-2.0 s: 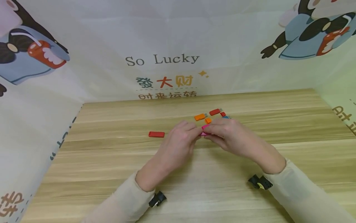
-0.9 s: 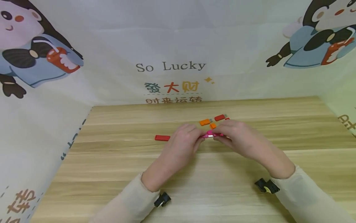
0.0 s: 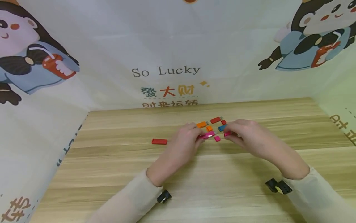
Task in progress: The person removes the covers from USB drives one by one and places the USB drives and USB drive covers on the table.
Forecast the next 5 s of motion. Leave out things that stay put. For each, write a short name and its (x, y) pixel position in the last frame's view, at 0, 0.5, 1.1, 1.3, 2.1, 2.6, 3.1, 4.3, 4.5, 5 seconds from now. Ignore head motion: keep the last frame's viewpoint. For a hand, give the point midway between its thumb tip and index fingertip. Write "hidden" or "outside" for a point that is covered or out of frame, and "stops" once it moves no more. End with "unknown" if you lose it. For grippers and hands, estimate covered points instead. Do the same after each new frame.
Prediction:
pink USB drive: (205, 137) (215, 140) (219, 144) stops
pink USB cover: (227, 134) (234, 138) (236, 141) (236, 141) (231, 146) (228, 149) stops
left hand: (200, 136) (208, 137) (211, 139) (211, 139) (210, 137) (208, 135) (199, 130) (170, 130) (167, 130) (161, 129)
right hand: (217, 135) (225, 140) (226, 142) (226, 142) (223, 146) (219, 147) (219, 148) (220, 147) stops

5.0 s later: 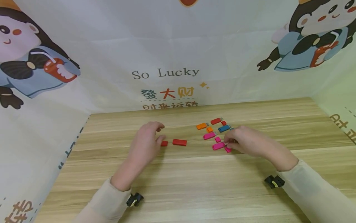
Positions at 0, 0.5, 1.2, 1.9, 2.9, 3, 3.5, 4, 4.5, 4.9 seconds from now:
red USB drive: (161, 144) (161, 144) (159, 143) (160, 144) (169, 137) (171, 136) (180, 132) (189, 130) (197, 129) (199, 130)
red USB cover: (166, 144) (166, 144) (165, 143) (165, 144) (175, 136) (177, 135) (185, 131) (195, 129) (203, 129) (205, 130)
left hand: (161, 130) (157, 132) (159, 139) (158, 143) (166, 136) (168, 135) (176, 131) (184, 129) (192, 128) (194, 129)
right hand: (220, 145) (215, 142) (212, 141) (211, 141) (208, 135) (208, 134) (205, 131) (202, 129) (199, 127) (198, 128)

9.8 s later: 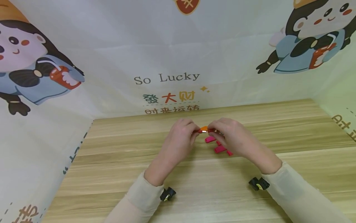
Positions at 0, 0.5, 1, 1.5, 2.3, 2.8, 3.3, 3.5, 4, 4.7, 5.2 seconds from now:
red USB drive: (199, 131) (192, 130) (188, 128) (187, 129) (188, 132) stops
red USB cover: (211, 131) (213, 131) (215, 135) (218, 139) (221, 143) (221, 143) (220, 142) (218, 139) (208, 133) (199, 130) (195, 135)
left hand: (194, 131) (187, 130) (183, 128) (183, 128) (184, 130) (183, 130) (183, 130) (183, 128) (180, 128) (177, 133) (172, 139)
right hand: (202, 132) (204, 133) (206, 136) (208, 140) (214, 143) (214, 143) (211, 143) (209, 140) (200, 136) (192, 134) (189, 134)

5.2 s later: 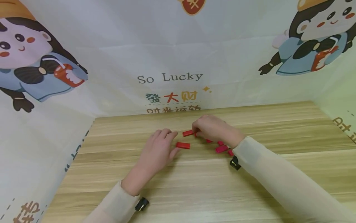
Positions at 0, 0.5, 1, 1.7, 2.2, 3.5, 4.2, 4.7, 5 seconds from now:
left hand: (174, 139) (173, 139) (172, 139) (175, 137) (178, 137) (183, 140) (181, 143) stops
right hand: (190, 133) (190, 133) (190, 132) (195, 128) (200, 129) (214, 135) (214, 137) unknown

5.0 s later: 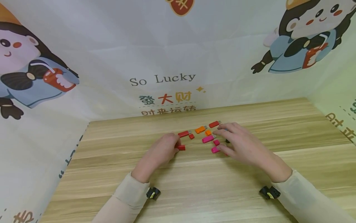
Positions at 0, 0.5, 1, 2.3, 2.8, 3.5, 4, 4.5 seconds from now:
red USB drive: (179, 147) (180, 146) (185, 141) (200, 140) stops
red USB cover: (183, 147) (185, 146) (190, 140) (207, 139) stops
left hand: (175, 146) (176, 145) (181, 140) (195, 138) stops
right hand: (209, 138) (207, 137) (202, 136) (196, 138) stops

